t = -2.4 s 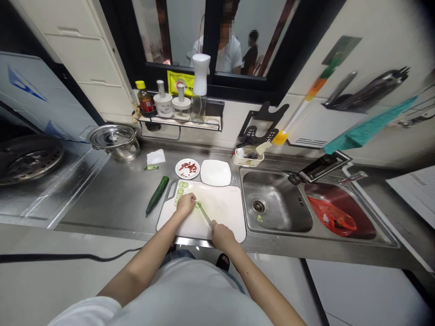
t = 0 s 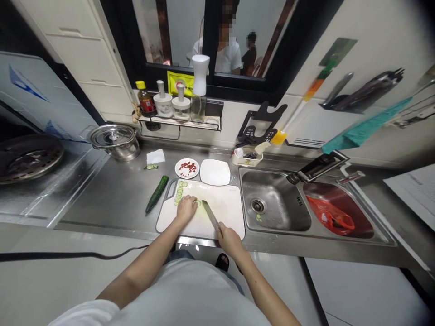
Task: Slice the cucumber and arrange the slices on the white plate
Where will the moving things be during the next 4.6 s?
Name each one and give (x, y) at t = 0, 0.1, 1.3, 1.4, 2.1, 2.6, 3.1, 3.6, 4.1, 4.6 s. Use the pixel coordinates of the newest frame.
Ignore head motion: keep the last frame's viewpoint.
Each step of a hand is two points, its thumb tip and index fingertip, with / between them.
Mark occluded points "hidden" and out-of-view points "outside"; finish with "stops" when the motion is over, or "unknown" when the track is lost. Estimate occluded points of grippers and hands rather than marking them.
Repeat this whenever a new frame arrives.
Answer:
thin cucumber slice: (198, 204) (199, 204) (178, 206) stops
thin cucumber slice: (184, 184) (184, 184) (184, 184) (184, 184) (184, 184) (184, 184) (186, 184) (198, 200) (200, 206) (200, 206)
left hand: (196, 202)/(197, 200) (196, 202)/(197, 200) (174, 205)/(175, 204) (173, 205)/(174, 203) (173, 205)/(174, 206) (180, 190)/(179, 186) (184, 185)/(184, 183) (196, 199)/(197, 197) (194, 202)/(197, 201) (195, 202)/(196, 201)

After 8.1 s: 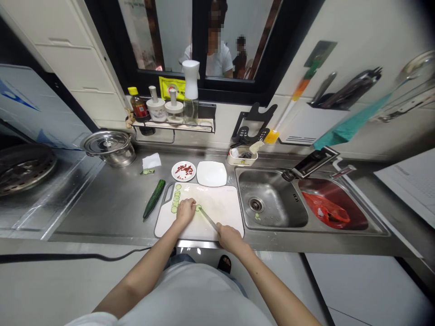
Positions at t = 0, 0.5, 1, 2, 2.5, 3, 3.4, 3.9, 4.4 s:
thin cucumber slice: (198, 207) (200, 208) (195, 211) (174, 213) stops
thin cucumber slice: (178, 187) (178, 187) (178, 187) (178, 187) (178, 187) (178, 187) (179, 186) (189, 195) (199, 206)
left hand: (193, 205)/(195, 203) (196, 206)/(197, 206) (194, 210)/(192, 211) (171, 213)/(171, 213) (171, 212)/(171, 214) (177, 189)/(176, 185) (179, 186)/(177, 186) (189, 195)/(189, 192) (195, 202)/(198, 202)

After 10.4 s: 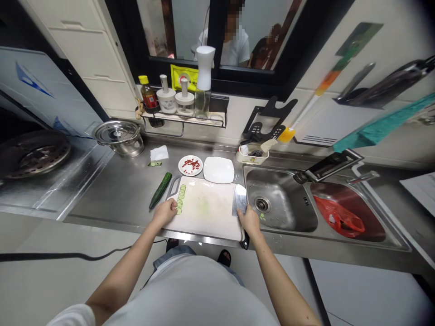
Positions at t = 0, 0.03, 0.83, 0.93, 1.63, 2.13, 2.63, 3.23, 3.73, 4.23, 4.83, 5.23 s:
square white plate: (219, 169) (219, 169) (219, 169) (219, 169) (220, 170) (219, 175) (210, 195) (209, 200) stops
thin cucumber slice: (179, 210) (179, 210) hidden hidden hidden hidden (179, 207) (179, 207) (179, 207) (178, 211) (200, 205) (202, 206)
left hand: (174, 211)/(175, 208) (174, 211)/(175, 208) (203, 183)/(200, 180) (204, 181)/(201, 179) (205, 180)/(206, 180) (203, 187)/(203, 186) (193, 209)/(192, 209) (190, 213)/(189, 214) (178, 211)/(173, 211) (178, 213)/(175, 212) (199, 205)/(196, 203) (202, 205)/(200, 202)
right hand: (239, 209)/(246, 208) (239, 209)/(246, 208) (239, 185)/(241, 184) (237, 182)/(239, 182) (233, 180)/(234, 182) (233, 188)/(234, 191) (225, 211)/(226, 214) (224, 216)/(224, 218) (227, 212)/(229, 210) (227, 209)/(227, 208) (207, 204)/(204, 202) (205, 204)/(203, 206)

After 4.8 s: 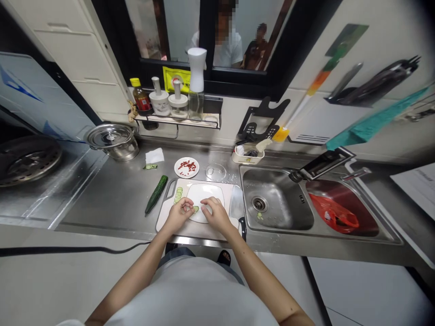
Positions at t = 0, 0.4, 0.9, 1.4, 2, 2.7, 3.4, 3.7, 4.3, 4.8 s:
thin cucumber slice: (196, 208) (198, 209) (202, 206) (203, 197) (205, 195) stops
left hand: (196, 208)/(193, 205) (198, 208)/(196, 204) (202, 201)/(201, 202) (205, 200)/(201, 193) (202, 195)/(203, 190) (202, 193)/(204, 190) (203, 190)/(205, 187) (203, 189)/(204, 187) (201, 188)/(203, 187) (178, 202)/(178, 200)
right hand: (204, 207)/(201, 204) (202, 206)/(199, 208) (206, 202)/(203, 205) (208, 199)/(206, 201) (209, 195)/(207, 197) (207, 197)/(206, 198) (207, 194)/(206, 195) (208, 194)/(207, 195) (208, 195)/(206, 194) (209, 198)/(208, 196)

